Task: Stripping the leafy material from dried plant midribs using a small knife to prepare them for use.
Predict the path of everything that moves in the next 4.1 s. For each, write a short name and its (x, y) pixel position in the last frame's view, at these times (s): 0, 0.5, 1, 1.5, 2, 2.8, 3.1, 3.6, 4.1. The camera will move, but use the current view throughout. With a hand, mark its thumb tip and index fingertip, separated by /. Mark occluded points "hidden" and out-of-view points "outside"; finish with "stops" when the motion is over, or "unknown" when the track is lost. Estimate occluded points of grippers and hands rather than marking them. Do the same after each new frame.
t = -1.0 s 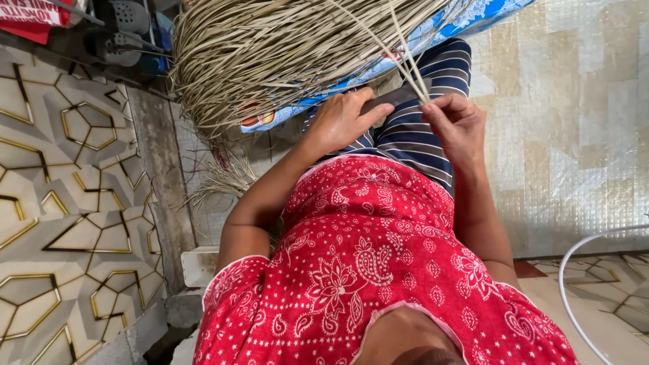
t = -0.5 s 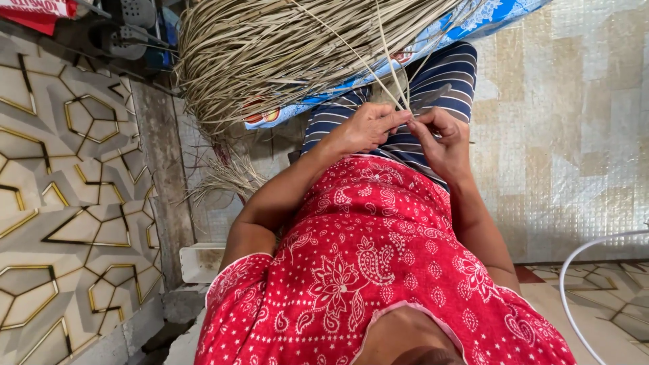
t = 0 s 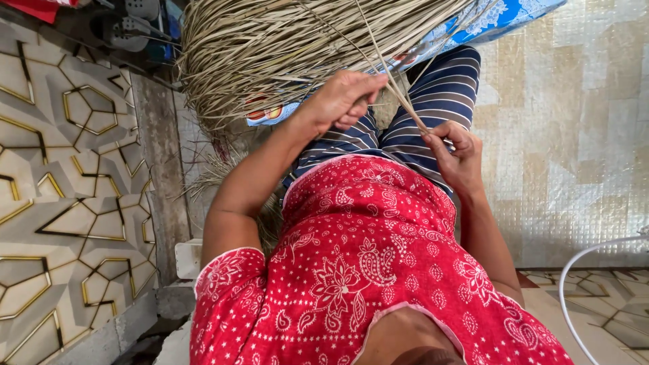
small dark-bladed knife: (367, 93) (345, 39) (256, 39) (350, 74) (425, 102) (415, 102) (401, 104) (402, 103) (423, 110)
dried leaf strip with midrib: (392, 83) (392, 77) (383, 64) (493, 90) (472, 53) (462, 68) (456, 64) (434, 71) (402, 85)
left hand: (382, 76)/(370, 101) (345, 44)/(336, 69) (274, 1)/(277, 32) (255, 25)/(278, 43) (423, 120)/(402, 118) (412, 116)/(391, 114) (399, 118)/(374, 117) (399, 117)/(374, 115) (415, 123)/(394, 130)
right hand: (424, 133)/(426, 138) (451, 127)/(450, 130) (480, 126)/(478, 135) (491, 131)/(491, 136) (466, 95)/(466, 104) (455, 104)/(457, 106) (457, 104)/(456, 106) (433, 114)/(435, 117) (411, 133)/(411, 134)

